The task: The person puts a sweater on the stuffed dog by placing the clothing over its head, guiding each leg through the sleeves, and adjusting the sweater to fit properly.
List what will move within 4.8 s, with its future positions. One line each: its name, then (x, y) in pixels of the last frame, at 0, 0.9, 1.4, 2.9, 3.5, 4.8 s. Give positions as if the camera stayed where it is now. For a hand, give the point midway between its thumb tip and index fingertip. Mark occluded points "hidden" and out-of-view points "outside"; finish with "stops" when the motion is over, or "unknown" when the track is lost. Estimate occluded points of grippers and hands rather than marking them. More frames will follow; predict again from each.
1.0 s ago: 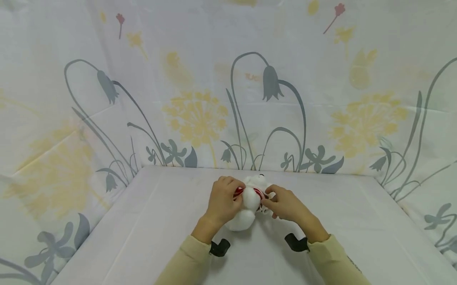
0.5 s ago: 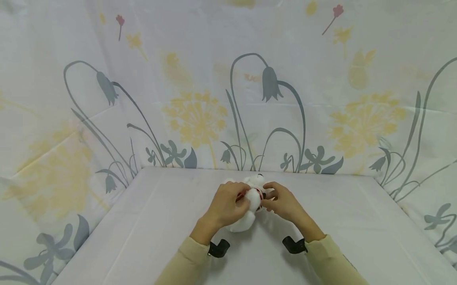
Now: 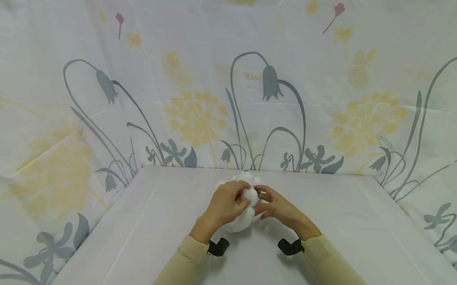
white stuffed dog: (246, 204) (252, 204) (250, 205) (251, 207) (250, 207) (257, 204)
red and white striped sweater: (258, 194) (254, 192) (252, 195) (252, 199) (249, 198) (258, 195)
left hand: (251, 194) (254, 195) (255, 192) (249, 199) (247, 195) (251, 205)
right hand: (256, 195) (258, 191) (259, 190) (257, 201) (257, 198) (268, 190)

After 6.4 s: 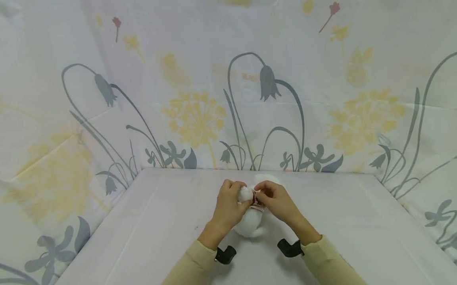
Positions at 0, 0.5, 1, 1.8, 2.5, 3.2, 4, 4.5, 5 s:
white stuffed dog: (252, 211) (250, 212) (255, 182) (258, 181) (254, 190) (244, 191) stops
red and white striped sweater: (256, 203) (253, 203) (252, 186) (255, 187) (253, 193) (244, 195) (244, 197) stops
left hand: (251, 194) (248, 195) (237, 182) (243, 185) (241, 193) (243, 192) (238, 186) (238, 190) (235, 207)
right hand: (256, 192) (252, 198) (265, 190) (259, 185) (257, 192) (253, 203) (250, 209) (255, 214) (257, 210)

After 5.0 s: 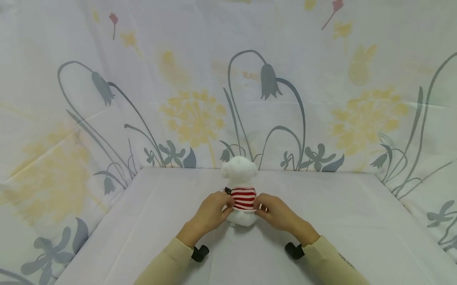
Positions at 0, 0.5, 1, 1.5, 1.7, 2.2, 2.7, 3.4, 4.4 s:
white stuffed dog: (241, 191) (240, 193) (240, 191) (240, 190) (240, 191) (250, 193) (251, 193) (255, 192) (273, 188)
red and white striped sweater: (243, 199) (241, 202) (242, 200) (241, 198) (241, 200) (258, 198) (260, 199) (261, 205) (270, 200)
left hand: (235, 208) (231, 217) (232, 212) (229, 192) (229, 194) (240, 205) (229, 174) (243, 179) (260, 191)
right hand: (257, 211) (258, 213) (255, 211) (242, 219) (250, 216) (278, 201) (262, 189) (255, 179) (287, 178)

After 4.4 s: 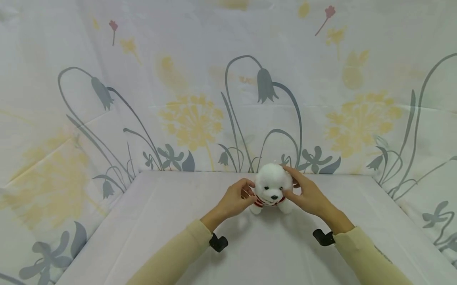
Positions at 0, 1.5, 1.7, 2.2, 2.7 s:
white stuffed dog: (271, 190) (272, 180) (272, 180) (271, 181) (271, 184)
left hand: (257, 193) (267, 200) (266, 196) (267, 196) (266, 201)
right hand: (284, 180) (280, 197) (278, 196) (281, 197) (279, 203)

